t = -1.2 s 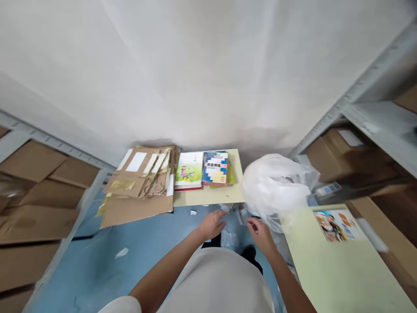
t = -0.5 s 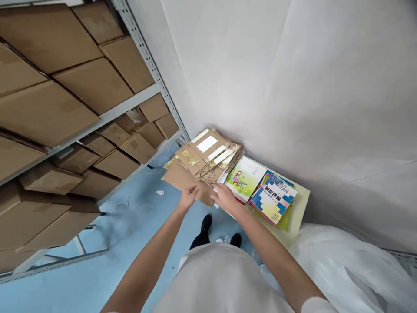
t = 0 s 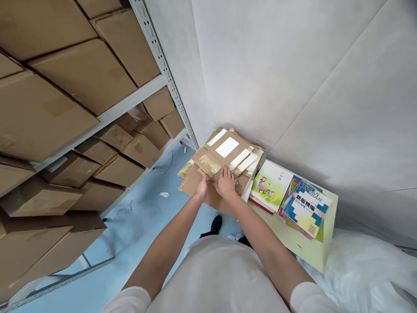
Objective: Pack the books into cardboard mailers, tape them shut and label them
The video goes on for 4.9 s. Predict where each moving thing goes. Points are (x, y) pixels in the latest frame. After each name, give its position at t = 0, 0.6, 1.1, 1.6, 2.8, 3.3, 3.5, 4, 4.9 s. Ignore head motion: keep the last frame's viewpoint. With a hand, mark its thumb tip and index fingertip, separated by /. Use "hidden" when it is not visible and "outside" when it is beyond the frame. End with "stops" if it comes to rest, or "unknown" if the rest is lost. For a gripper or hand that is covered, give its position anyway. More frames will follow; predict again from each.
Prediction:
small cardboard mailer box: (222, 153) (221, 152) (221, 161) (247, 195) outside outside outside outside outside
left hand: (203, 172)/(211, 175) (201, 163)/(206, 169) (196, 171)/(195, 169) (223, 178)/(226, 171) outside unknown
right hand: (215, 183)/(222, 170) (219, 178)/(217, 174) (213, 200)/(210, 191) (297, 224)/(300, 212) unknown

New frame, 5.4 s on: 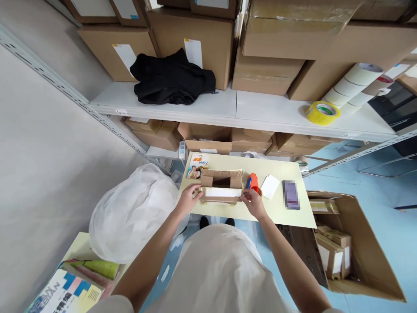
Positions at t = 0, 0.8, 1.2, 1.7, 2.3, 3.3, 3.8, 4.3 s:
small cardboard mailer box: (221, 187) (224, 190) (227, 188) (226, 191) (221, 195) stops
orange and blue tape dispenser: (253, 183) (253, 183) (253, 183) (253, 183) (253, 183) (252, 184) (232, 184) (238, 185)
left hand: (202, 193)/(203, 186) (207, 191)/(206, 183) (207, 191)/(207, 177) (206, 192)/(208, 179) (205, 190)/(206, 179) (218, 205)/(220, 189) (216, 204)/(219, 188) (223, 180)/(225, 183)
right hand: (241, 195)/(242, 194) (237, 189)/(241, 172) (242, 191)/(241, 184) (241, 193)/(241, 187) (238, 194)/(236, 187) (253, 186)/(253, 187) (239, 175)/(244, 184) (245, 176)/(249, 186)

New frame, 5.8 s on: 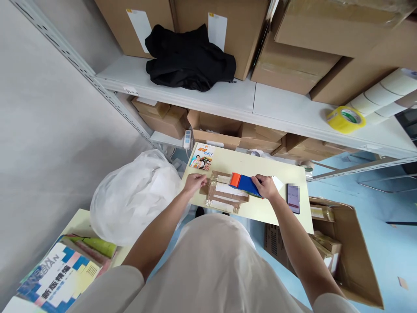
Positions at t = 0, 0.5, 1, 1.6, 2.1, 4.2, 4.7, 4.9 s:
orange and blue tape dispenser: (246, 184) (247, 188) (248, 189) (272, 196) (267, 196) (265, 200) stops
left hand: (209, 176)/(207, 181) (209, 182)/(207, 186) (222, 203)/(222, 173) (223, 201)/(227, 174) (250, 207)/(252, 188) (218, 179)/(218, 180) (206, 189)/(211, 188) (212, 189)/(216, 187)
right hand: (252, 177)/(258, 187) (252, 181)/(257, 190) (253, 182)/(256, 191) (272, 190)/(276, 198) (266, 192)/(268, 200) unknown

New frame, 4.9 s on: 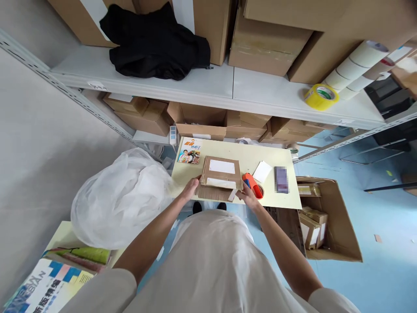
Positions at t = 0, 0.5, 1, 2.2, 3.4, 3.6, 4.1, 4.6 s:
small cardboard mailer box: (220, 178) (220, 178) (221, 177) (219, 169) (216, 170) (217, 168) (215, 168) (214, 164)
small book with cartoon people on the cover: (190, 151) (190, 151) (190, 151) (190, 151) (211, 155) (220, 164) (218, 168) (214, 164)
left hand: (200, 180)/(205, 178) (200, 176)/(198, 167) (212, 178)/(207, 178) (194, 168)/(191, 165) (188, 152)/(195, 149) (202, 158)/(210, 157) (204, 165)/(208, 161) (201, 168)/(202, 156)

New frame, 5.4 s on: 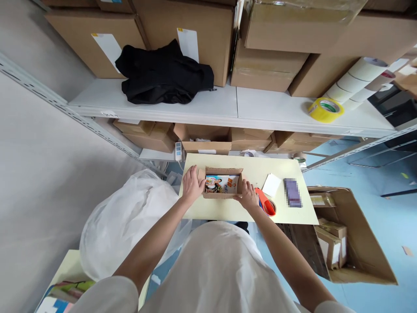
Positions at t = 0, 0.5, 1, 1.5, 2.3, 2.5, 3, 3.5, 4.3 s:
small cardboard mailer box: (222, 183) (223, 185) (223, 185) (223, 182) (223, 183) (222, 183) (228, 188) stops
orange and blue tape dispenser: (265, 202) (265, 202) (265, 202) (265, 202) (262, 199) (262, 200) (237, 179) (239, 181) (245, 183)
left hand: (203, 181)/(198, 167) (209, 189)/(206, 177) (206, 208)/(209, 184) (204, 186)/(204, 178) (211, 190)/(213, 179) (211, 192)/(213, 180) (216, 197)/(218, 186) (223, 177)/(223, 177) (208, 187)/(206, 186)
right hand: (235, 197)/(243, 180) (236, 194)/(245, 179) (247, 198)/(235, 187) (239, 186)/(245, 167) (257, 205)/(261, 204) (259, 209)/(261, 207) (244, 172)/(254, 180) (242, 173)/(252, 181) (247, 176)/(256, 186)

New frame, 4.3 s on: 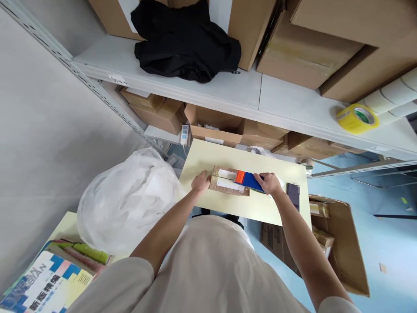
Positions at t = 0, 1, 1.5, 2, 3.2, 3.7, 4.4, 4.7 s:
orange and blue tape dispenser: (250, 181) (272, 189) (272, 189) hidden (266, 200) stops
left hand: (210, 176)/(209, 175) (227, 194)/(231, 168) (245, 201)/(252, 182) (246, 201)/(252, 188) (218, 184)/(216, 176) (221, 176)/(220, 174) (243, 194)/(243, 172) (244, 192)/(242, 171)
right hand: (254, 174)/(261, 185) (274, 183)/(277, 192) (275, 184)/(277, 193) unknown

